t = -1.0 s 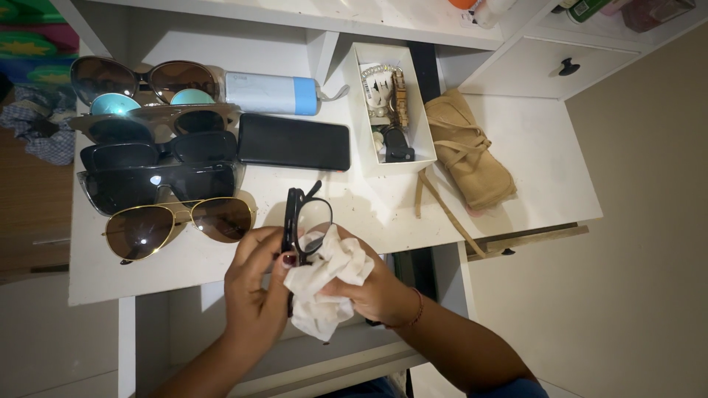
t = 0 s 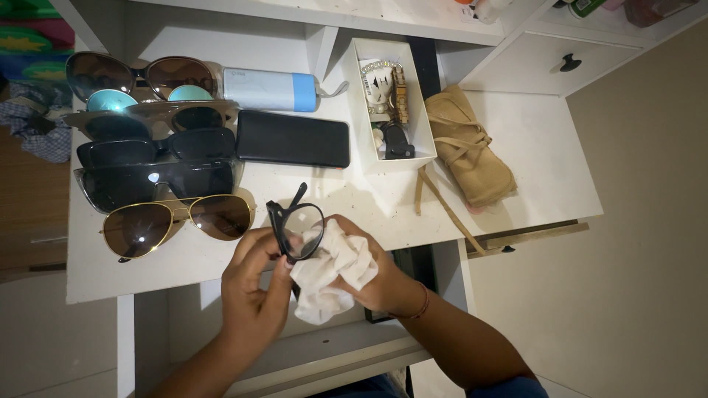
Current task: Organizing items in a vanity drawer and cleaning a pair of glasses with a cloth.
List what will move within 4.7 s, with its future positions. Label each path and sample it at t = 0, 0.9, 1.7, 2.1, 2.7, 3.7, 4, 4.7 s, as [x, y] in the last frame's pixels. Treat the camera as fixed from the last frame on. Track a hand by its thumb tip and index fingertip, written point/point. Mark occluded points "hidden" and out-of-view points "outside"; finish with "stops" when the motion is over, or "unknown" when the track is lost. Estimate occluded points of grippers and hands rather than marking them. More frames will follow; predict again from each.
black-framed clear eyeglasses: [297, 235] [286, 226] [295, 236] [320, 214] [279, 239] [270, 313] [245, 319] [247, 333]
crumpled white cloth: [332, 272] [343, 257] [327, 275] [339, 255] [331, 269] [364, 210] [358, 226] [339, 255]
left hand: [288, 257]/[297, 240] [294, 256]/[296, 231] [284, 256]/[293, 230] [301, 258]/[298, 223] [294, 256]/[296, 238] [270, 328]/[268, 300] [237, 328]/[235, 313] [234, 342]/[227, 334]
right hand: [320, 285]/[317, 226] [341, 266]/[358, 216] [315, 288]/[317, 262] [337, 258]/[348, 220] [322, 281]/[330, 260] [356, 208]/[357, 178] [363, 230]/[354, 203] [339, 260]/[326, 228]

